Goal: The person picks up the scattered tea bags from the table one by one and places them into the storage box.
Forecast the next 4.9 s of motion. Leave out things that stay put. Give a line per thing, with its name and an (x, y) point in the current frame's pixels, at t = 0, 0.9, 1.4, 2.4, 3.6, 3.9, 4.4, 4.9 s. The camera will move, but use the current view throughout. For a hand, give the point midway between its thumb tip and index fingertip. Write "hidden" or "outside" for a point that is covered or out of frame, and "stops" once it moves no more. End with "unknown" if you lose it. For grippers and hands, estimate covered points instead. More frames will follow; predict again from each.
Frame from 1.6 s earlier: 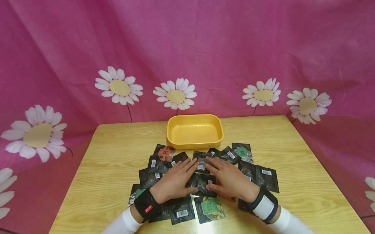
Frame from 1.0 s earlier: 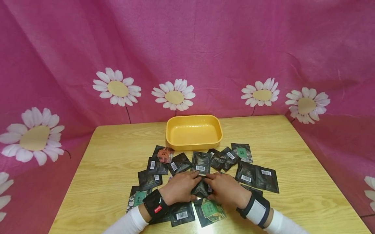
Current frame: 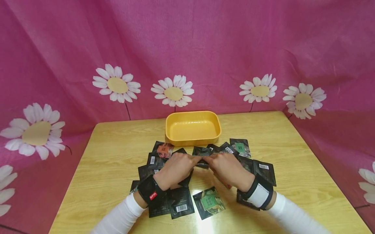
black tea bag: (202, 163) (186, 119) (184, 125) (186, 131) stops
black tea bag: (180, 203) (180, 203) (180, 203) (180, 203) (180, 203) (182, 199) (182, 186) (194, 142)
left hand: (199, 158) (186, 119) (185, 124) (187, 129) (183, 205) (182, 198) (181, 184) (193, 140)
right hand: (208, 160) (191, 119) (189, 123) (189, 127) (185, 202) (185, 197) (189, 183) (200, 140)

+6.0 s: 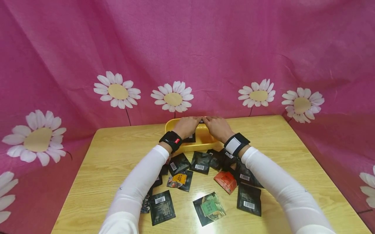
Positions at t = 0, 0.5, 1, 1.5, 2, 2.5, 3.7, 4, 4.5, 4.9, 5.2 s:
black tea bag: (202, 121) (201, 131) (202, 136) stops
light green tea bag: (209, 209) (209, 209) (209, 209) (209, 209) (209, 209) (212, 207) (196, 147) (189, 120) (186, 120) (184, 129) (184, 134)
left hand: (201, 121) (202, 133) (204, 131) (205, 149) (215, 205) (213, 211) (191, 144) (187, 119) (186, 120) (185, 128) (185, 134)
right hand: (207, 121) (207, 133) (206, 128) (212, 144) (215, 200) (215, 205) (200, 142) (194, 118) (192, 120) (190, 129) (186, 132)

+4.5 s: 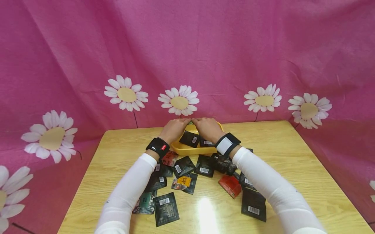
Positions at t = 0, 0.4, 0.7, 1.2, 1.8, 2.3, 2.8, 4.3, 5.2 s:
light green tea bag: (192, 122) (189, 131) (189, 136) stops
black tea bag: (166, 209) (166, 209) (166, 209) (166, 209) (166, 209) (166, 209) (167, 213) (195, 140) (205, 126)
left hand: (191, 123) (190, 131) (191, 137) (187, 132) (168, 171) (170, 208) (171, 211) (194, 139) (205, 126)
right hand: (197, 123) (195, 132) (191, 135) (189, 132) (177, 171) (169, 206) (172, 210) (199, 139) (211, 125)

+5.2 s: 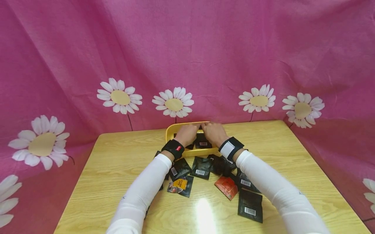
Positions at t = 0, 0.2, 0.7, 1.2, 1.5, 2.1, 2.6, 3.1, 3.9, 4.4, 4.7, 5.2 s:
black tea bag: (200, 127) (201, 134) (203, 137) stops
teal floral tea bag: (141, 205) (141, 205) (141, 205) (141, 205) (141, 205) (141, 205) (141, 205) (146, 205) (143, 197) (159, 162) (175, 138) (185, 131)
left hand: (200, 128) (201, 133) (204, 136) (202, 133) (195, 133) (155, 166) (150, 199) (147, 203) (148, 197) (160, 160) (176, 138) (187, 130)
right hand: (206, 126) (207, 131) (207, 135) (203, 131) (196, 131) (163, 157) (150, 196) (148, 201) (150, 193) (164, 157) (179, 136) (190, 129)

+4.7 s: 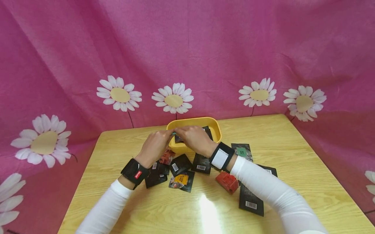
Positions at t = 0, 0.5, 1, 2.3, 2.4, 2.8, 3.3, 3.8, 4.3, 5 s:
teal floral tea bag: (174, 134) (184, 127) (183, 130) (175, 136) stops
tea bag with yellow-orange label: (182, 181) (182, 181) (182, 181) (182, 181) (182, 181) (182, 181) (180, 184) (181, 179) (186, 151) (195, 119)
left hand: (176, 134) (187, 127) (185, 132) (169, 164) (169, 172) (181, 183) (183, 180) (183, 179) (187, 151) (197, 119)
right hand: (179, 132) (190, 125) (190, 131) (178, 159) (179, 166) (183, 182) (188, 182) (190, 177) (192, 149) (201, 119)

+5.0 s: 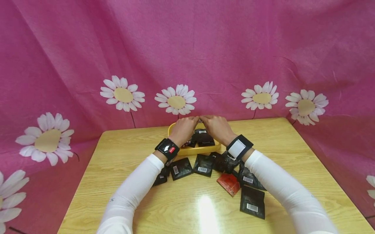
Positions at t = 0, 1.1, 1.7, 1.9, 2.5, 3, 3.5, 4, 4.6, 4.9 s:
tea bag with yellow-orange label: (199, 120) (202, 135) (198, 134) (198, 134) (198, 134) (198, 134) (198, 134) (198, 134) (198, 134) hidden
black tea bag: (181, 168) (181, 168) (181, 168) (181, 168) (181, 168) (181, 171) (182, 175) (183, 164) (185, 136) (185, 130)
left hand: (200, 121) (204, 136) (200, 132) (192, 139) (178, 171) (181, 172) (181, 176) (181, 165) (182, 140) (183, 132)
right hand: (204, 120) (204, 133) (197, 131) (191, 137) (184, 170) (186, 170) (191, 172) (190, 162) (190, 138) (191, 131)

